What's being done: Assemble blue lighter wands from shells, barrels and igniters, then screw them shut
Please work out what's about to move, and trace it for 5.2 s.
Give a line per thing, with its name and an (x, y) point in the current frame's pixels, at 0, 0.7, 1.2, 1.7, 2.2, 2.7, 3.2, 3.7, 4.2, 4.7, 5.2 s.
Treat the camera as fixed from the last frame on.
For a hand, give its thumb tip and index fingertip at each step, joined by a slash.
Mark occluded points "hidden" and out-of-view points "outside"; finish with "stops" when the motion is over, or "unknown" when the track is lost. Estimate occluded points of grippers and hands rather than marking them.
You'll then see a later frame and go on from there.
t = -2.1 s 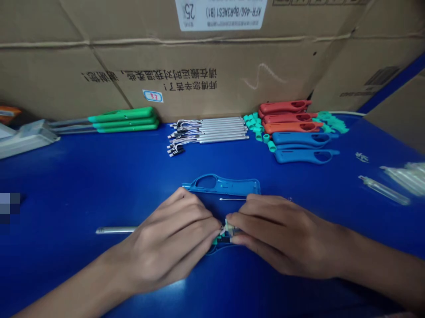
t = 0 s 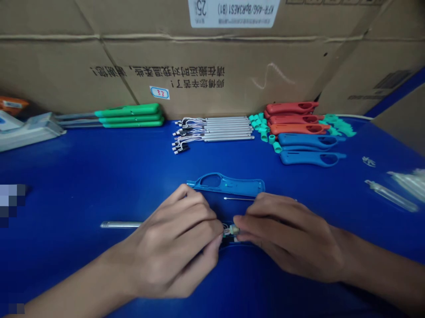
right hand: (249, 232)/(238, 227) (247, 235)/(238, 231) (247, 236)/(238, 232) (250, 230)/(244, 234) (245, 235)/(239, 233) (243, 237)/(235, 233) (244, 237)/(236, 232) (243, 237)/(236, 233) (244, 238)/(236, 233) (243, 239)/(236, 237) (242, 239)/(236, 237)

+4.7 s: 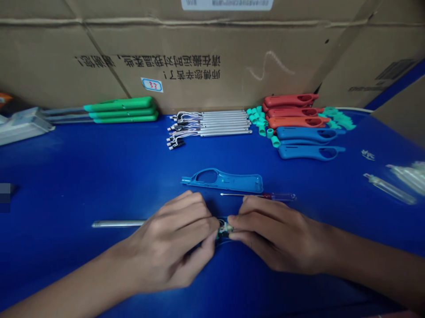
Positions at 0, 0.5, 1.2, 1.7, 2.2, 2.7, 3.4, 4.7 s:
clear gas tank: (230, 228) (230, 228) (230, 229) (229, 229) (229, 229) (229, 229) (231, 221) (232, 218)
left hand: (214, 232)/(228, 238) (214, 233)/(229, 240) (214, 235)/(228, 239) (213, 235)/(227, 239) (212, 235)/(227, 239) (213, 234)/(229, 241) (214, 245)/(215, 217) (211, 236)/(209, 218)
right hand: (239, 236)/(232, 234) (239, 236)/(233, 234) (239, 236)/(231, 232) (238, 235)/(233, 233) (238, 234)/(232, 232) (238, 235)/(232, 233) (235, 232)/(230, 225) (239, 227)/(232, 221)

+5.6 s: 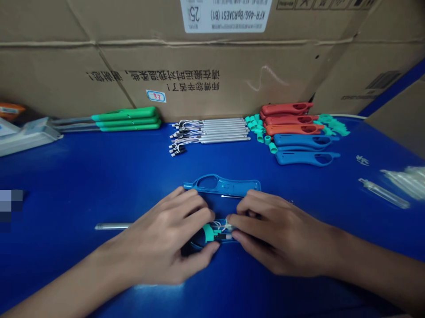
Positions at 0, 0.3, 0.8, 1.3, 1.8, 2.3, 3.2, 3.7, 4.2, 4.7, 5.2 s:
clear gas tank: (231, 225) (231, 225) (231, 225) (231, 225) (230, 224) (231, 223) (234, 222) (234, 222) (236, 221) (235, 219) (241, 219)
left hand: (213, 239)/(214, 226) (213, 238)/(213, 226) (212, 241)/(213, 229) (213, 241)/(215, 227) (214, 241)/(216, 228) (213, 240)/(216, 228) (214, 239)/(216, 226) (213, 241)/(217, 228) (211, 238)/(224, 235) (211, 237)/(221, 232) (213, 239)/(213, 222)
right hand: (239, 235)/(229, 227) (240, 233)/(232, 226) (243, 231)/(236, 229) (243, 231)/(236, 231) (243, 233)/(238, 235) (241, 230)/(243, 236) (254, 225)/(259, 240) (257, 225)/(249, 239) (257, 223)/(257, 238) (248, 227)/(241, 228) (254, 207)/(248, 209)

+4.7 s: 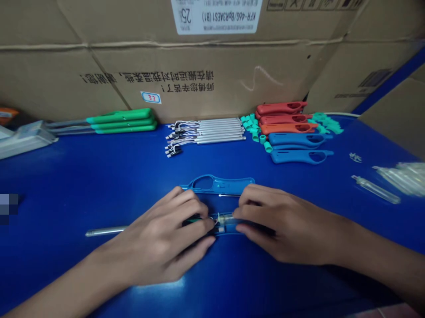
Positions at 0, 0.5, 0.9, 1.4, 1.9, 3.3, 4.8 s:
left hand: (206, 236)/(216, 231) (208, 238)/(209, 221) (206, 240)/(216, 223) (206, 239)/(220, 226) (210, 236)/(222, 224) (207, 234)/(227, 221) (208, 232)/(223, 218)
right hand: (243, 226)/(236, 227) (248, 206)/(243, 208) (250, 208)/(249, 215) (247, 212)/(248, 216) (258, 189)/(252, 190) (259, 198)/(257, 198) (244, 224)/(255, 220)

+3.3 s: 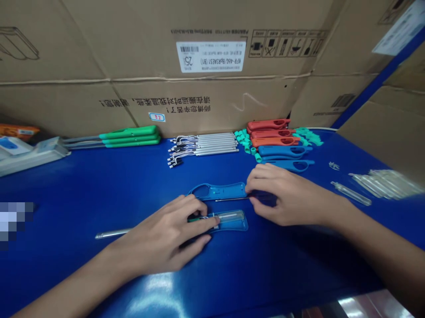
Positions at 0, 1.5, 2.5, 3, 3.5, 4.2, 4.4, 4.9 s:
blue lighter cover shell: (216, 192) (216, 192) (219, 189) (216, 182) (210, 176) (213, 181) (215, 187) (217, 203)
blue lighter body with metal barrel: (210, 225) (209, 225) (206, 222) (206, 222) (206, 222) (210, 216) stops
left hand: (205, 235)/(222, 223) (206, 233)/(219, 221) (180, 198)/(190, 194) (185, 191)/(190, 182) (175, 179)/(169, 175) (179, 210)/(178, 214) (179, 212)/(177, 214) (177, 218)/(184, 199)
right hand: (250, 202)/(248, 202) (238, 226)/(248, 223) (247, 195)/(245, 193) (248, 185)/(239, 185) (253, 186)/(250, 193) (253, 183)/(253, 186) (255, 184)/(254, 188) (254, 194)/(253, 201)

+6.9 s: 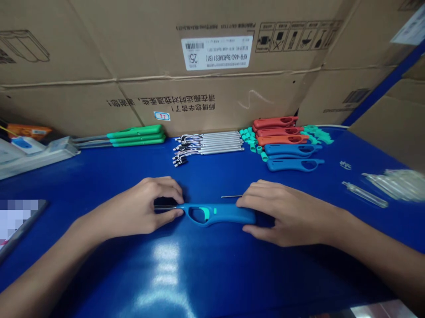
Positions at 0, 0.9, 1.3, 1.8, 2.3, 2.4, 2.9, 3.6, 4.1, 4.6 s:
blue lighter cover shell: (218, 213) (219, 213) (219, 213) (218, 214) (225, 203) (224, 204) (231, 222) (231, 223) (231, 221) (226, 206)
blue lighter body with metal barrel: (215, 219) (217, 219) (216, 220) (216, 220) (220, 199) (219, 199) (228, 214) (228, 216) (227, 214) (222, 200)
red-handled screwdriver: (238, 196) (238, 196) (238, 196) (238, 196) (234, 213) (233, 217) (252, 266) stops
left hand: (184, 212)/(186, 209) (184, 212)/(183, 211) (185, 211)/(180, 214) (186, 222)/(194, 210) (192, 199)/(196, 199) (192, 198)/(197, 197) (190, 202)/(209, 200) (190, 202)/(208, 200) (191, 200)/(206, 202) (192, 195)/(200, 191)
right hand: (247, 226)/(237, 215) (248, 223)/(240, 216) (248, 225)/(246, 223) (247, 225)/(232, 201) (240, 215)/(242, 217) (238, 219)/(229, 207) (242, 253)/(216, 207) (244, 256)/(216, 207) (239, 265)/(212, 211) (238, 214)/(234, 220)

